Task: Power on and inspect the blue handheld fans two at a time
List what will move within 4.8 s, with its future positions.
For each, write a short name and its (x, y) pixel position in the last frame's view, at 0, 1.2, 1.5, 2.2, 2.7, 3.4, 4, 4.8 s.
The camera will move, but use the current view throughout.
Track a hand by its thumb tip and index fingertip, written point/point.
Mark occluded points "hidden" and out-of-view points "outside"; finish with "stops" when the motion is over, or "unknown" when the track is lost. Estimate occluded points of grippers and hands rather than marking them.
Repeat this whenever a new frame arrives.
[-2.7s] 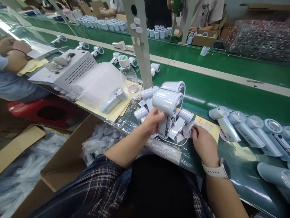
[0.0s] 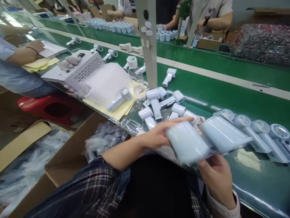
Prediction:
light blue handheld fan: (187, 143) (183, 123) (182, 126) (184, 124) (183, 123) (182, 124) (187, 132) (191, 135)
light blue handheld fan: (222, 137) (206, 136) (205, 141) (207, 138) (207, 137) (207, 137) (211, 144) (222, 147)
left hand: (181, 141)/(184, 133) (187, 141)/(184, 130) (187, 143)/(184, 129) (187, 136)/(183, 128) (186, 141)/(182, 128) (188, 142)/(182, 128) (181, 129)/(179, 129) (195, 151)/(204, 141)
right hand: (192, 153)/(196, 142) (197, 144)/(196, 137) (198, 144)/(195, 137) (200, 142)/(196, 136) (201, 140)/(198, 137) (202, 141)/(198, 138) (214, 150)/(205, 146) (223, 146)/(209, 143)

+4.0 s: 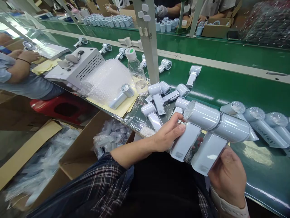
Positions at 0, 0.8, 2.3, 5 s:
light blue handheld fan: (193, 127) (198, 131) (193, 137) hidden
light blue handheld fan: (220, 139) (232, 142) (226, 154) hidden
left hand: (186, 125)/(184, 125) (203, 148)/(212, 136) (192, 139)/(197, 128) (162, 95)/(173, 101)
right hand: (223, 146)/(212, 142) (233, 142)/(217, 138) (197, 152)/(219, 137) (212, 65)/(212, 69)

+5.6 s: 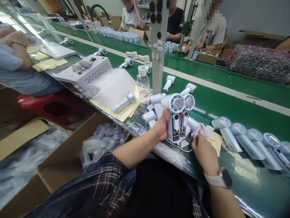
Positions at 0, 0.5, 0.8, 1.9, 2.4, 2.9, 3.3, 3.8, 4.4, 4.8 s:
light blue handheld fan: (174, 115) (167, 116) (170, 117) (179, 125) (185, 115) (185, 126) stops
light blue handheld fan: (186, 113) (181, 111) (182, 111) (188, 110) (197, 122) (206, 132) (212, 140) (209, 140) (209, 142) (213, 142)
white charging cable: (185, 150) (167, 147) (165, 147) (190, 149) stops
left hand: (163, 109)/(179, 117) (156, 113)/(175, 122) (157, 118)/(176, 125) (179, 136)/(185, 130) (185, 128)/(194, 125) (190, 148)/(186, 133) (193, 146)/(188, 133) (191, 144)/(186, 132) (190, 141)/(184, 132) (191, 140)/(185, 130)
right hand: (194, 140)/(194, 143) (173, 145)/(172, 153) (176, 145)/(173, 156) (198, 147)/(199, 137) unknown

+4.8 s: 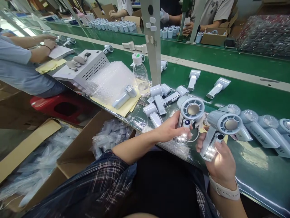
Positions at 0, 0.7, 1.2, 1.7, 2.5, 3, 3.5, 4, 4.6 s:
light blue handheld fan: (189, 117) (191, 114) (187, 112) (195, 124) (193, 129) (194, 127) (198, 132) (192, 137) (191, 145)
light blue handheld fan: (219, 131) (231, 134) (214, 135) (214, 141) (222, 142) (228, 145) (221, 143) (222, 155) (219, 163)
left hand: (194, 131)/(188, 121) (186, 120)/(183, 109) (192, 132)/(187, 115) (192, 121)/(188, 122) (201, 148)/(199, 140) (195, 132)/(195, 122) (198, 142)/(188, 127) (194, 142)/(197, 131) (190, 138)/(199, 136)
right hand: (214, 139)/(207, 130) (210, 139)/(215, 139) (216, 145)/(211, 131) (219, 150)/(211, 134) (228, 141)/(210, 139) (237, 143)/(225, 134) (225, 138)/(215, 135) (199, 150)/(213, 137) (199, 160)/(215, 142)

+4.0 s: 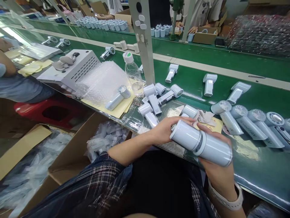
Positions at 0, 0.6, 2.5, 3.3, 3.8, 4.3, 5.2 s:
light blue handheld fan: (187, 135) (185, 142) (185, 142) outside hidden hidden hidden
light blue handheld fan: (215, 150) (212, 158) (220, 135) outside hidden hidden hidden
light blue handheld fan: (238, 91) (238, 91) (238, 91) (238, 91) (260, 88) (204, 85) hidden
left hand: (189, 139)/(191, 128) (184, 136)/(192, 133) (190, 169)/(198, 120) (185, 122)/(191, 111) (180, 117)/(188, 107) (198, 111)/(202, 107) unknown
right hand: (193, 147)/(207, 133) (193, 157)/(207, 139) (222, 139)/(235, 117) outside (235, 94)/(241, 93) (211, 98)/(216, 96) (192, 131)/(190, 133)

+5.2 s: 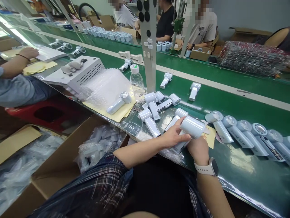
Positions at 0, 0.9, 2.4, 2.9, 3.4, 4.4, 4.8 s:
light blue handheld fan: hidden (169, 115) hidden (171, 115) (160, 116) (159, 114) (182, 138)
light blue handheld fan: hidden (185, 112) hidden (181, 112) (180, 113) (177, 111) (230, 147)
white charging cable: hidden (167, 146) (181, 145) (181, 146) (178, 146) (173, 146) (179, 145)
right hand: (188, 138)/(186, 140) (172, 144)/(172, 151) (185, 139)/(178, 144) (181, 139)/(176, 146) (181, 141)/(178, 151) (178, 139)/(177, 146) (193, 147)/(196, 132)

